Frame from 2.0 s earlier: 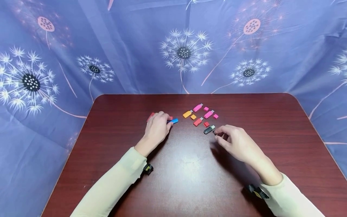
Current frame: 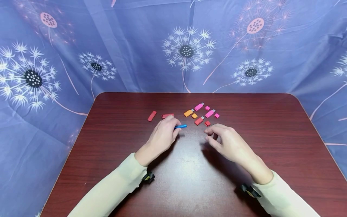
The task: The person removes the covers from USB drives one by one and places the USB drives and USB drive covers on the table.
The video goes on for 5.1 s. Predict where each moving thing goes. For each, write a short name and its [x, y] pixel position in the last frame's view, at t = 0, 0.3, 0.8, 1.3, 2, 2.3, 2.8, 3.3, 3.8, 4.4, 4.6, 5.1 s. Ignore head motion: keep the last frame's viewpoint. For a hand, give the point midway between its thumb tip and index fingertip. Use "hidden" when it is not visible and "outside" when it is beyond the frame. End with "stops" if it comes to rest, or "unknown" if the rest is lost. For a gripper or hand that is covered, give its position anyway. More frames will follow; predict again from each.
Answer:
blue USB drive: [180, 127] [183, 130] [187, 137] [188, 141] [188, 146] [189, 147] [188, 147] [189, 147] [189, 147] [189, 147] [188, 147] [185, 144]
blue USB cap: [185, 126] [189, 129] [194, 137] [194, 140] [194, 146] [194, 147] [194, 147] [195, 147] [194, 147] [195, 147] [195, 147] [197, 145]
left hand: [182, 129] [186, 132] [191, 139] [192, 143] [192, 148] [192, 149] [192, 149] [193, 149] [193, 148] [192, 148] [192, 148] [190, 145]
right hand: [207, 136] [202, 136] [195, 138] [194, 143] [193, 149] [192, 150] [192, 150] [193, 150] [193, 149] [193, 150] [194, 149] [197, 147]

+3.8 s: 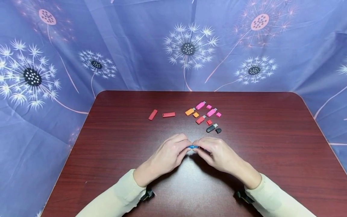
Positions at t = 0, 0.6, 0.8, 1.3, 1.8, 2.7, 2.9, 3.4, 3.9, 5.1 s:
blue USB drive: [190, 146] [190, 147] [189, 147] [187, 144] [183, 135] [177, 124] [177, 122] [178, 119] stops
blue USB cap: [196, 146] [196, 147] [197, 147] [199, 145] [201, 144] [203, 144] [204, 144] [205, 144] [206, 143] [200, 133]
left hand: [194, 148] [194, 148] [194, 148] [191, 145] [185, 136] [178, 125] [178, 123] [178, 120] [179, 119] [175, 120]
right hand: [194, 149] [194, 149] [195, 149] [198, 147] [200, 146] [203, 146] [203, 146] [204, 146] [205, 144] [201, 134]

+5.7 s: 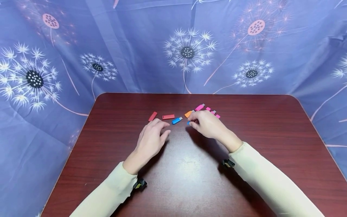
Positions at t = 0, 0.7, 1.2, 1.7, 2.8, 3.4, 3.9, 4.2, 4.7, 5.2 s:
left hand: [171, 129] [168, 132] [166, 132] [166, 132] [165, 124] [167, 117] [168, 114] [170, 114] [170, 116] [170, 118]
right hand: [191, 124] [186, 121] [184, 121] [184, 122] [195, 126] [204, 131] [212, 136] [213, 136] stops

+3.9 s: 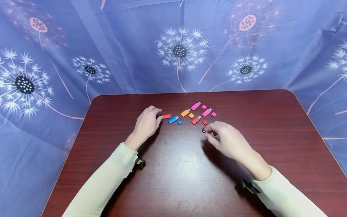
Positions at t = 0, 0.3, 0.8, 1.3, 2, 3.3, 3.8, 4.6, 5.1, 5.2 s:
red USB drive: [165, 116] [165, 116] [166, 116] [165, 117] [164, 120] [180, 137] [184, 142] [184, 146] stops
red USB cap: [169, 116] [169, 116] [169, 115] [168, 115] [169, 119] [187, 136] [190, 142] [191, 146] stops
left hand: [164, 114] [166, 114] [166, 115] [166, 118] [166, 121] [184, 138] [187, 143] [188, 147] stops
right hand: [207, 134] [209, 135] [209, 136] [210, 137] [208, 136] [194, 139] [190, 144] [189, 148] stops

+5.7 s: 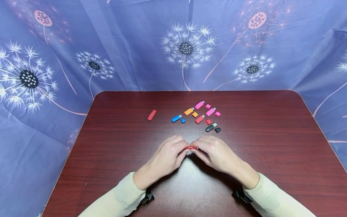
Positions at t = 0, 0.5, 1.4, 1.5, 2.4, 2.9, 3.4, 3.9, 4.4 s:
left hand: [193, 150] [193, 150] [192, 149] [192, 149] [192, 148] [192, 148] [193, 148] [190, 146] [187, 143]
right hand: [192, 150] [193, 151] [192, 150] [192, 149] [192, 148] [192, 149] [193, 149] [195, 148] [199, 147]

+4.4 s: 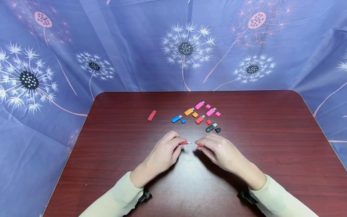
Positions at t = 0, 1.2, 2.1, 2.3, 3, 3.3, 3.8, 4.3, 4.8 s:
red USB drive: [184, 143] [183, 130] [188, 126] stops
red USB cap: [200, 146] [205, 143] [207, 143] [207, 143] [208, 143] [208, 143] [205, 141] [202, 136] [197, 130]
left hand: [187, 143] [184, 131] [188, 127] [188, 127] [187, 126] [188, 126] [188, 126] [185, 127] [183, 129]
right hand: [199, 148] [206, 145] [208, 145] [208, 145] [208, 145] [208, 146] [207, 143] [203, 137] [199, 131]

